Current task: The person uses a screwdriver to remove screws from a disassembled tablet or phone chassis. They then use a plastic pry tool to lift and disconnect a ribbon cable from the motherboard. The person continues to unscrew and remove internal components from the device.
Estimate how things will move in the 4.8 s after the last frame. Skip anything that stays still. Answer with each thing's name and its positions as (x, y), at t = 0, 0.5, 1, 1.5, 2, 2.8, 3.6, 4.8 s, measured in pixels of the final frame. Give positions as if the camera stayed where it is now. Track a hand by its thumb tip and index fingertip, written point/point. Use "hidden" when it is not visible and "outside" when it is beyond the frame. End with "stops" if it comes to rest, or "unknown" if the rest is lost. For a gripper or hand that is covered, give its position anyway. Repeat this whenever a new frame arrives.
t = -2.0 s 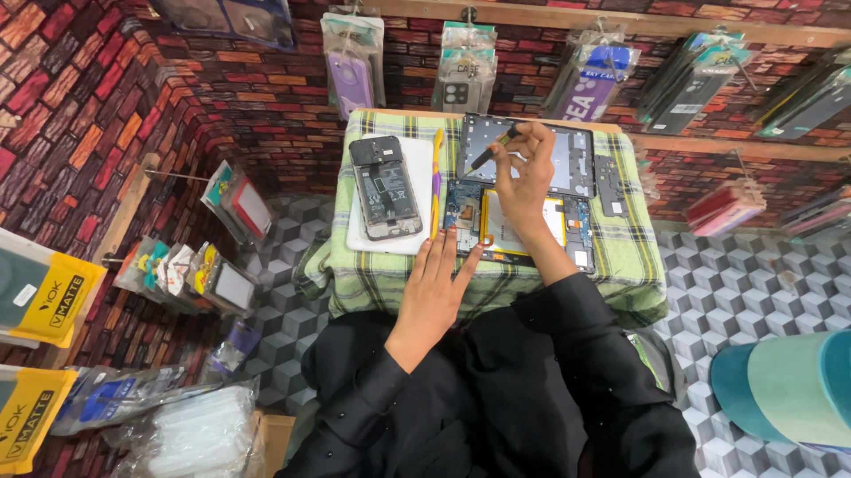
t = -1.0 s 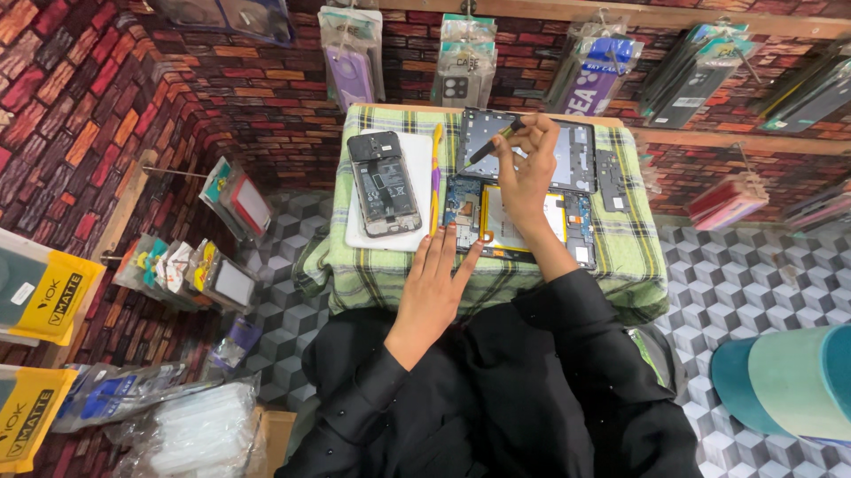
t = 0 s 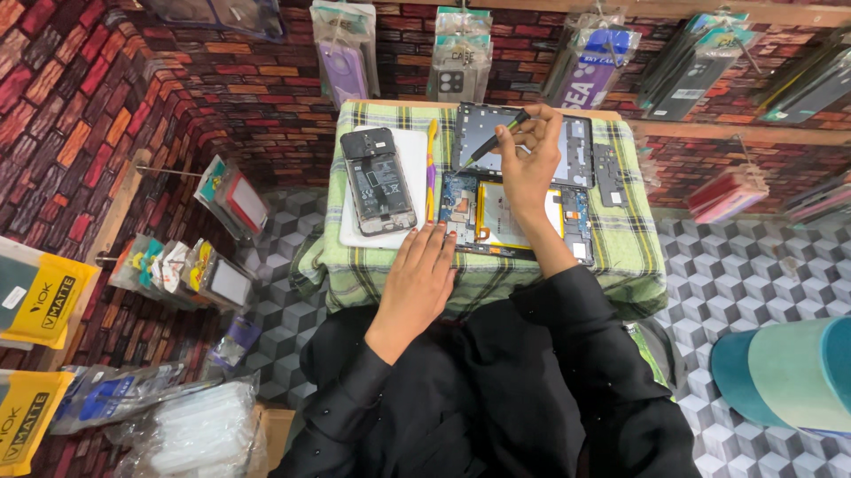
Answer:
black and green screwdriver: (493, 141) (489, 140) (491, 143) (492, 144) (493, 142) (490, 141) (489, 142) (458, 188)
right hand: (500, 128)/(525, 110) (496, 128)/(522, 110) (498, 128)/(522, 109) (497, 130)/(520, 107) (500, 128)/(525, 106) (497, 128)/(522, 109) (497, 129)/(522, 109) (461, 175)/(466, 143)

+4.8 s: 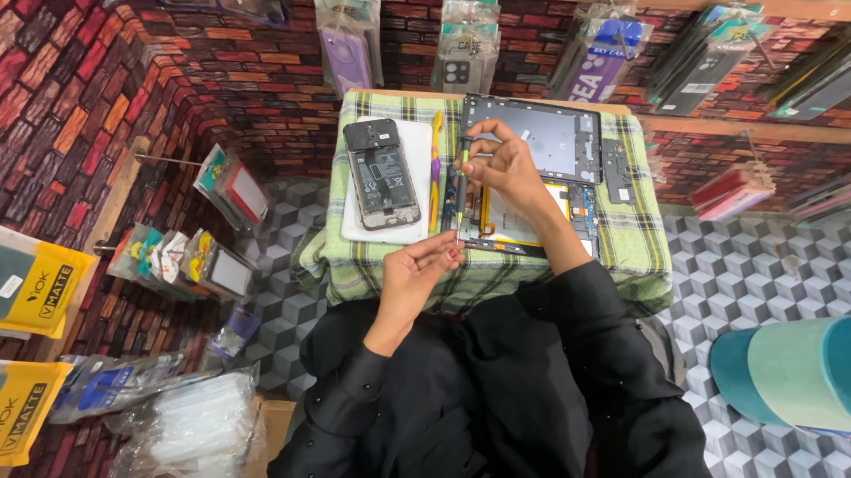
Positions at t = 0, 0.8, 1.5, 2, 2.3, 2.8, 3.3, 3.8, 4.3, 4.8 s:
left hand: (451, 254)/(454, 233) (446, 251)/(449, 237) (444, 250)/(442, 230) (447, 250)/(439, 228) (450, 251)/(438, 231) (448, 249)/(433, 232) (448, 248)/(432, 232) (446, 248)/(430, 230) (448, 249)/(427, 231) (448, 249)/(418, 235)
right hand: (466, 168)/(471, 136) (468, 166)/(476, 134) (465, 168)/(474, 135) (467, 173)/(477, 138) (469, 186)/(472, 143) stops

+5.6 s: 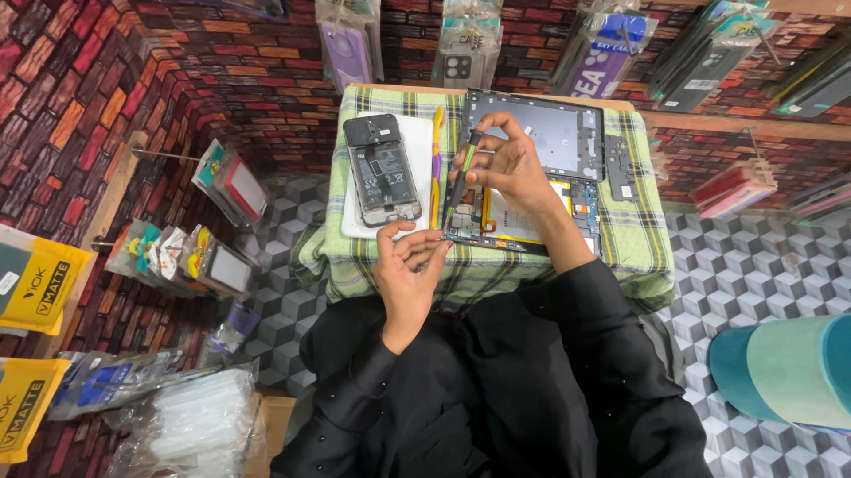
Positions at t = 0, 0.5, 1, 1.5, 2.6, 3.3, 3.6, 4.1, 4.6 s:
black and green screwdriver: (463, 177) (467, 167) (471, 162) (481, 141) (498, 134) stops
left hand: (444, 246)/(415, 226) (432, 240)/(414, 218) (429, 237)/(414, 211) (452, 255)/(452, 231) (463, 263)/(457, 232) (464, 263)/(456, 231) (461, 260)/(455, 230) (447, 178)/(457, 154) (447, 173)/(455, 161)
right hand: (468, 178)/(480, 131) (470, 169)/(491, 122) (478, 160)/(500, 114) (487, 142)/(516, 104) (505, 136)/(538, 103) stops

